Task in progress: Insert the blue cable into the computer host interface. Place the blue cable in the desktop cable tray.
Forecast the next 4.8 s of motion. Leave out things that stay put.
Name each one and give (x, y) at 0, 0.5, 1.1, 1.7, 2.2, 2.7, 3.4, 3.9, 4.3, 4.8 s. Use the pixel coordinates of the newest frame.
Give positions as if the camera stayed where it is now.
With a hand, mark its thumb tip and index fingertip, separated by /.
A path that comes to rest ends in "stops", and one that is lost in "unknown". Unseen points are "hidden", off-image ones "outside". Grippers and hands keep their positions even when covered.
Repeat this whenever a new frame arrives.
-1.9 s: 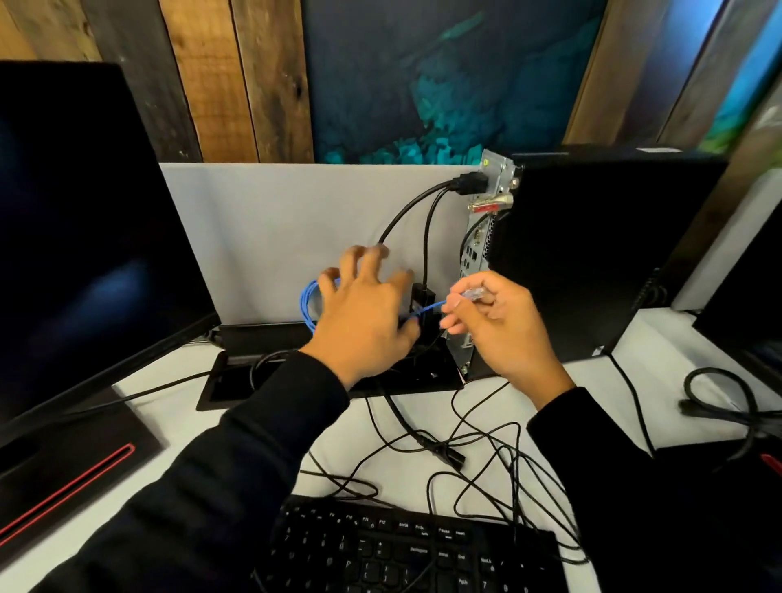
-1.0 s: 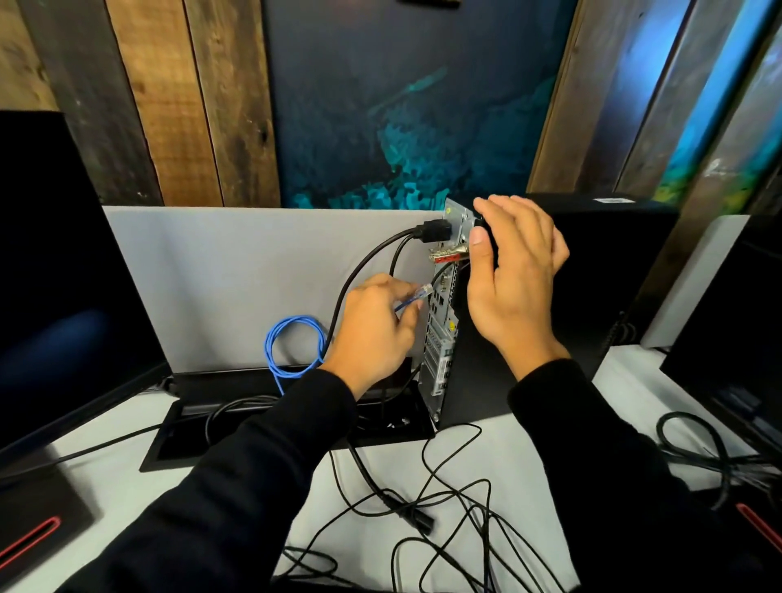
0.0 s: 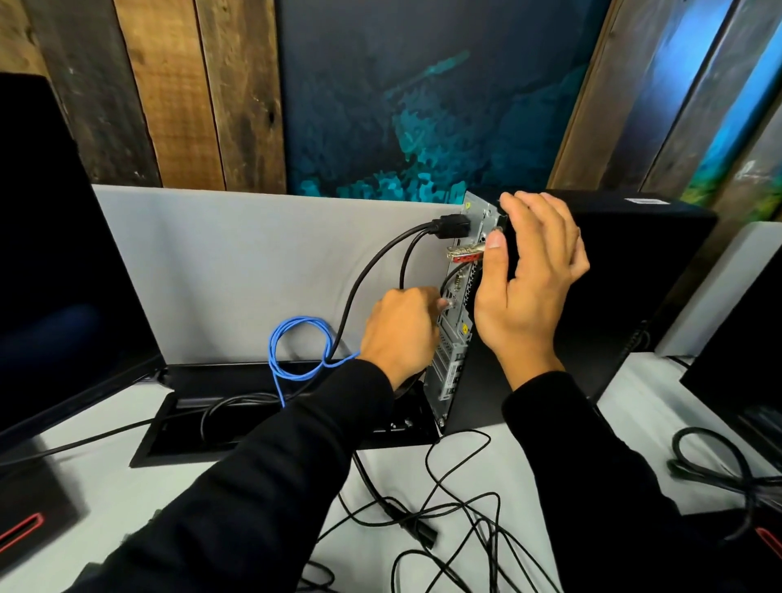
blue ethernet cable: (302, 347) (303, 349) (307, 347) (289, 372) (367, 403) (380, 400) (354, 420) (359, 413) (374, 417) (378, 406)
left hand: (437, 299)/(432, 315) (442, 296)/(440, 316) (285, 340)/(275, 334) (265, 382)/(271, 365) (345, 408)/(343, 406) (352, 414)/(358, 408) (345, 395)/(351, 399) (348, 415)/(341, 431) (367, 421)/(346, 421) (358, 415)/(354, 428)
right hand: (500, 234)/(506, 200) (490, 235)/(501, 200) (497, 243)/(510, 201) (340, 383)/(344, 375) (385, 413)/(375, 393) (393, 423)/(397, 437) (369, 443)/(359, 396) (382, 415)/(376, 408) (382, 421)/(386, 412) (374, 417)/(387, 435)

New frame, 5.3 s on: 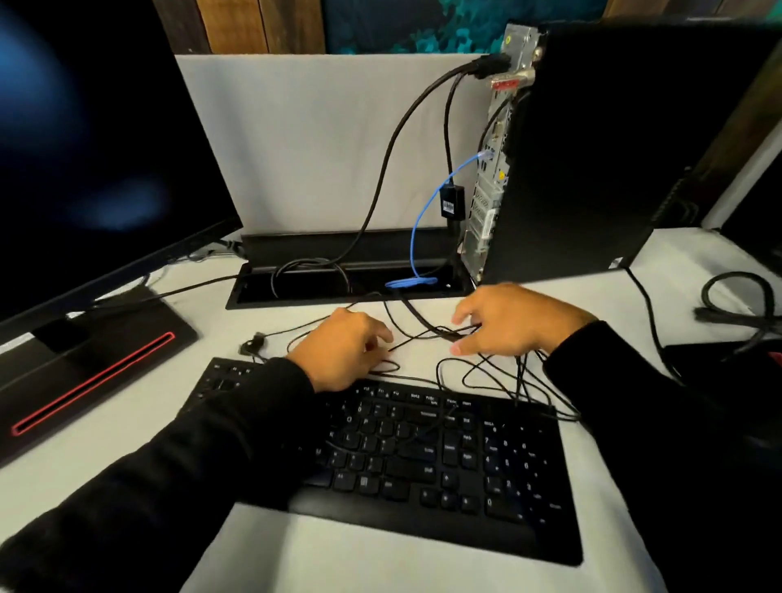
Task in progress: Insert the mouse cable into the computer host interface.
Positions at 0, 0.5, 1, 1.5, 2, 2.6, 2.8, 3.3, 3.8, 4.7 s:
black computer mouse: hidden hidden hidden hidden hidden (658, 437) (658, 437) (658, 437) (646, 387) hidden
thin black mouse cable: (513, 377) (480, 343) (520, 324) (531, 341) (546, 372) (553, 354) (572, 379) (533, 346) (539, 330) (467, 201)
left hand: (385, 351)/(388, 348) (343, 334)/(345, 339) (326, 330)/(314, 335) (280, 262)/(291, 275) (402, 368)/(404, 349) (442, 353)/(443, 355) (615, 339)/(590, 277) (460, 288)/(456, 274) (512, 295)/(530, 290) (499, 6)/(526, 15)
right hand: (450, 348)/(452, 323) (459, 344)/(484, 347) (528, 293)/(544, 326) (514, 298)/(521, 293) (488, 300)/(493, 314) (577, 322)/(549, 270) (598, 307)/(602, 227) (610, 392)/(613, 376) (596, 288)/(594, 296) (522, 314)/(544, 233)

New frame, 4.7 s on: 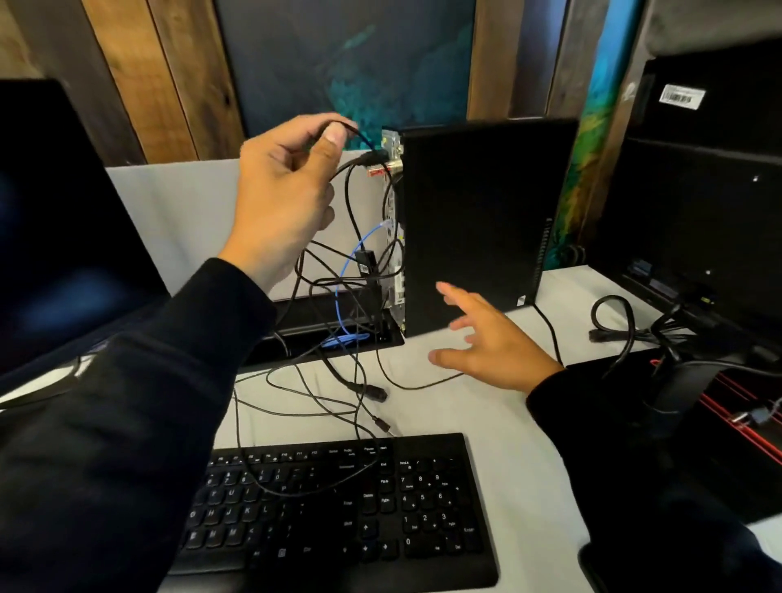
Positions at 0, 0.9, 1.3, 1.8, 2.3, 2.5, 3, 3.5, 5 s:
thin black mouse cable: (342, 263) (317, 196) (336, 199) (301, 220) (298, 250) (301, 269) (389, 333) (432, 325) (380, 334)
left hand: (336, 132)/(356, 136) outside/(273, 0) outside/(153, 10) (226, 123)/(246, 182) (199, 259)/(236, 224) (212, 269)/(247, 247) (268, 356)/(292, 312) (435, 279)/(444, 287) (376, 323)/(400, 296)
right hand: (426, 353)/(437, 283) (386, 278)/(388, 306) (495, 270)/(468, 298) (496, 321)/(503, 337) (503, 302)/(507, 324) (495, 307)/(484, 315) (424, 319)/(415, 328) (445, 293)/(447, 290) (405, 364)/(400, 349)

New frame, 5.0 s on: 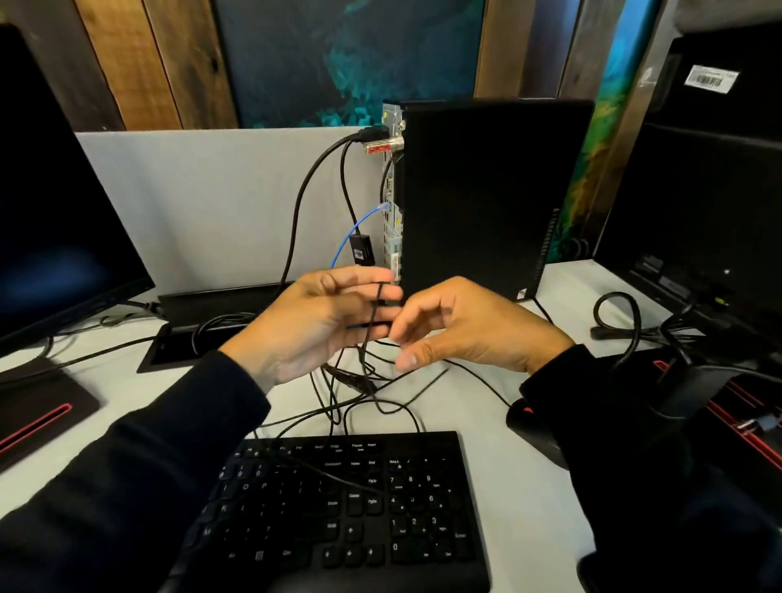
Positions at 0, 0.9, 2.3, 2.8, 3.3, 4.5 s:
black computer mouse: (535, 429) (535, 429) (535, 429) (535, 429) (535, 429) (470, 388)
thin black mouse cable: (373, 324) (317, 343) (363, 376) (391, 253) (431, 336) (463, 276)
left hand: (369, 312)/(397, 284) (272, 355)/(273, 375) (342, 426)/(339, 445) (369, 291)/(378, 327) (412, 275)/(437, 246) (455, 268)/(445, 298)
right hand: (399, 358)/(394, 341) (406, 298)/(406, 298) (361, 322)/(348, 355) (432, 251)/(415, 263) (453, 317)/(464, 337) (467, 260)/(480, 295)

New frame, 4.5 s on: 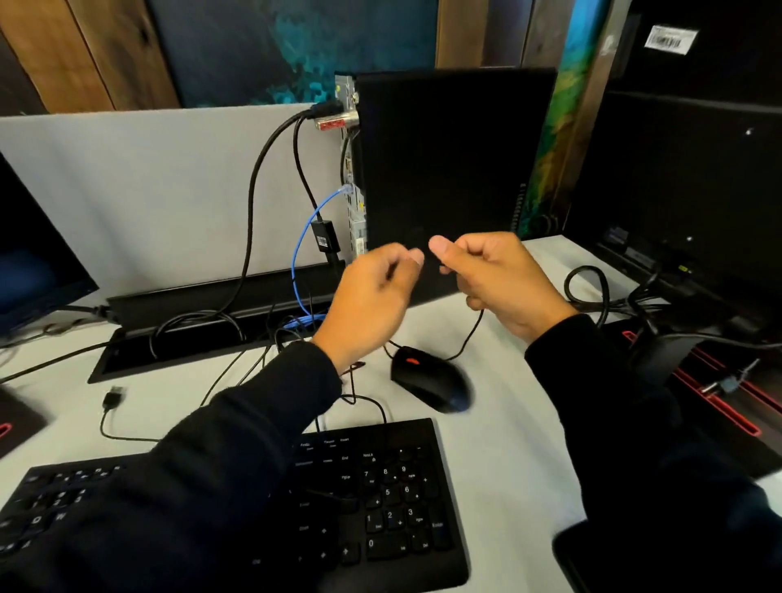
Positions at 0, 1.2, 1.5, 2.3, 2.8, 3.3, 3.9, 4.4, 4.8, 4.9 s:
black computer mouse: (430, 379) (75, 257) (217, 360) (154, 477) (165, 487) (210, 451) (212, 471) (201, 460) (188, 463) (199, 458)
thin black mouse cable: (428, 259) (362, 193) (287, 236) (254, 352) (251, 347) (218, 345) (286, 376) (288, 342) (271, 332) (270, 330)
left hand: (418, 251)/(410, 284) (114, 46)/(126, 92) (222, 169)/(216, 207) (200, 334)/(235, 325) (220, 343)/(269, 338) (210, 329)/(211, 269) (264, 348)/(260, 419) (232, 349)/(236, 378) (205, 317)/(212, 345) (201, 308)/(226, 324)
right hand: (431, 242)/(447, 278) (482, 288)/(498, 312) (368, 322)/(391, 235) (291, 353)/(270, 348) (296, 310)/(271, 336) (260, 432)/(260, 414) (248, 411)/(241, 318) (314, 330)/(299, 348) (303, 318)/(282, 314) (306, 325)/(279, 301)

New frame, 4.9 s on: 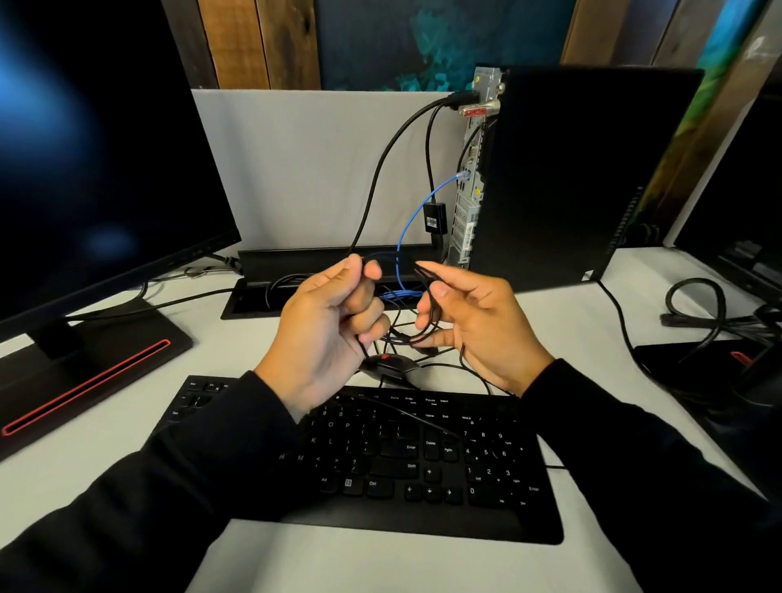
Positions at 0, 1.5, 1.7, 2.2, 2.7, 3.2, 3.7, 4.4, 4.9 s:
black computer mouse: (390, 369) (367, 372) (365, 371) (351, 366) (374, 377) (378, 376) (362, 376) (358, 373) (307, 347)
thin black mouse cable: (409, 287) (387, 288) (383, 290) (335, 252) (390, 275) (389, 300) (400, 306) (395, 299) (307, 232)
left hand: (364, 258)/(386, 274) (335, 264)/(343, 287) (322, 262)/(337, 276) (291, 255)/(310, 261) (362, 279)/(378, 295) (370, 293)/(373, 306) (375, 290)/(368, 334) (363, 280)/(365, 307) (257, 226)/(265, 241)
right hand: (432, 290)/(413, 265) (430, 299)/(412, 285) (421, 306)/(403, 280) (428, 308)/(397, 307) (395, 350)/(398, 365) (369, 334)/(406, 297) (411, 303)/(410, 302) (425, 285)/(420, 291) (509, 253)/(509, 264)

